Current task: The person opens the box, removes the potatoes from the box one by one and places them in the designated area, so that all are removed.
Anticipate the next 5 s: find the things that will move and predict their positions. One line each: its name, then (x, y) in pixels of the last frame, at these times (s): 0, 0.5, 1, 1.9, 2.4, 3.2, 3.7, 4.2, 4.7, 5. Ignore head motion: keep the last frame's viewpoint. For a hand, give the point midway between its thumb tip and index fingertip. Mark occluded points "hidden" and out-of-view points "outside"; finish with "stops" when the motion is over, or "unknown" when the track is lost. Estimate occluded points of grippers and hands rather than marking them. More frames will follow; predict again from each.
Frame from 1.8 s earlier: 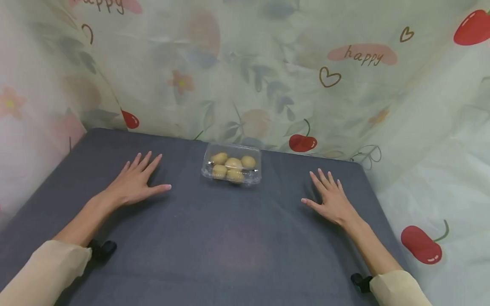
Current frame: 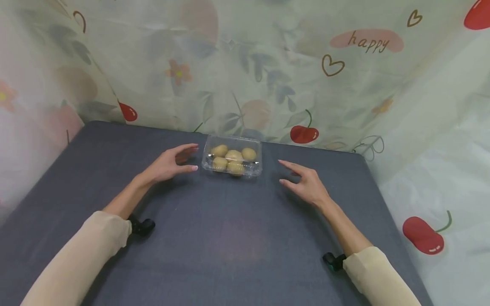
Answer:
clear plastic box lid: (233, 154) (233, 154) (233, 154) (233, 153) (233, 153) (234, 152) (234, 150) (234, 145) (234, 138) (237, 131)
left hand: (200, 156) (204, 156) (206, 157) (207, 156) (207, 158) (208, 157) stops
right hand: (278, 171) (269, 170) (263, 171) (257, 172) (256, 172) (258, 167) (259, 165) (262, 158) (263, 149) (266, 139)

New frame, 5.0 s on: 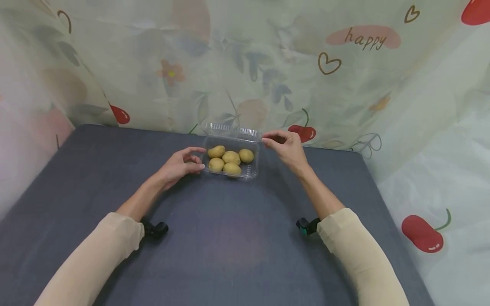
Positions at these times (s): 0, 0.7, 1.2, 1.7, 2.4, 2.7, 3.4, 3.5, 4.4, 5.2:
clear plastic box lid: (233, 132) (235, 123) (235, 119) stops
right hand: (262, 140) (264, 123) (265, 115) (264, 111) (268, 118) (265, 127) (255, 142) (253, 144) (247, 152) (244, 156)

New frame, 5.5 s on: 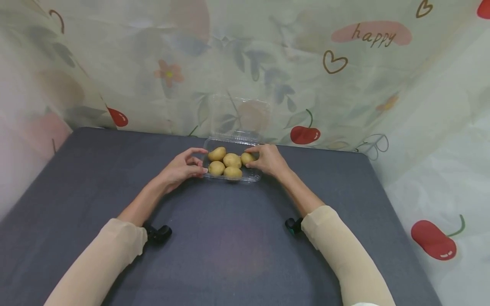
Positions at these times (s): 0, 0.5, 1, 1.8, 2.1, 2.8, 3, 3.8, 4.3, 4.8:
small yellow potato: (247, 159) (247, 159) (250, 154) (261, 147) (266, 147) (279, 149) (282, 150) (286, 154) stops
right hand: (246, 159) (245, 158) (247, 154) (260, 147) (264, 147) (276, 149) (280, 148) (284, 153) stops

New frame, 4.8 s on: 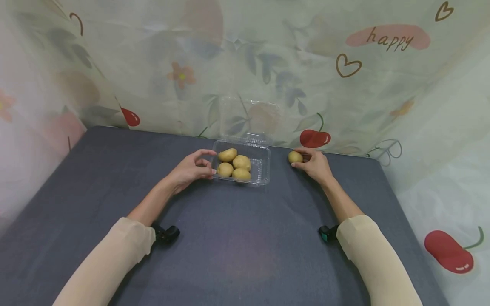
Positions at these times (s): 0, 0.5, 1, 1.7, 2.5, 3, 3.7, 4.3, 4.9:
right hand: (292, 157) (294, 153) (295, 149) (285, 149) (269, 150) (258, 152) (246, 156) (241, 158) (236, 158)

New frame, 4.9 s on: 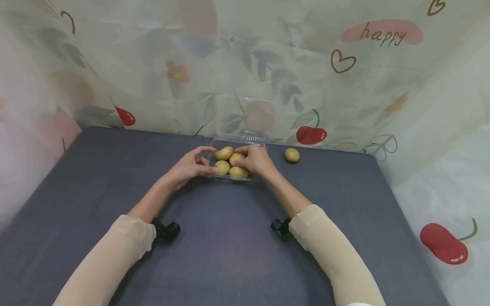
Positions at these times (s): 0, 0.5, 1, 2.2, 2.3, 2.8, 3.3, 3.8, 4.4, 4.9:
large round yellow potato: (237, 160) (236, 160) (237, 156) (253, 149) (256, 149) (266, 149) (277, 149) (288, 149) (300, 148) (304, 149)
right hand: (233, 156) (233, 156) (233, 152) (248, 147) (250, 148) (261, 148) (273, 148) (283, 147) (296, 146) (300, 146)

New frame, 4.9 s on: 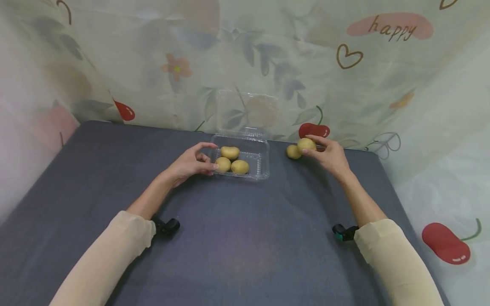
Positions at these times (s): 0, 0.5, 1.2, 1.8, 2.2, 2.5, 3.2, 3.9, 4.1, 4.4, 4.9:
right hand: (302, 143) (308, 145) (310, 148) (310, 149) (311, 148) (313, 144) (306, 143) (289, 150) (284, 152) (278, 154) (265, 155)

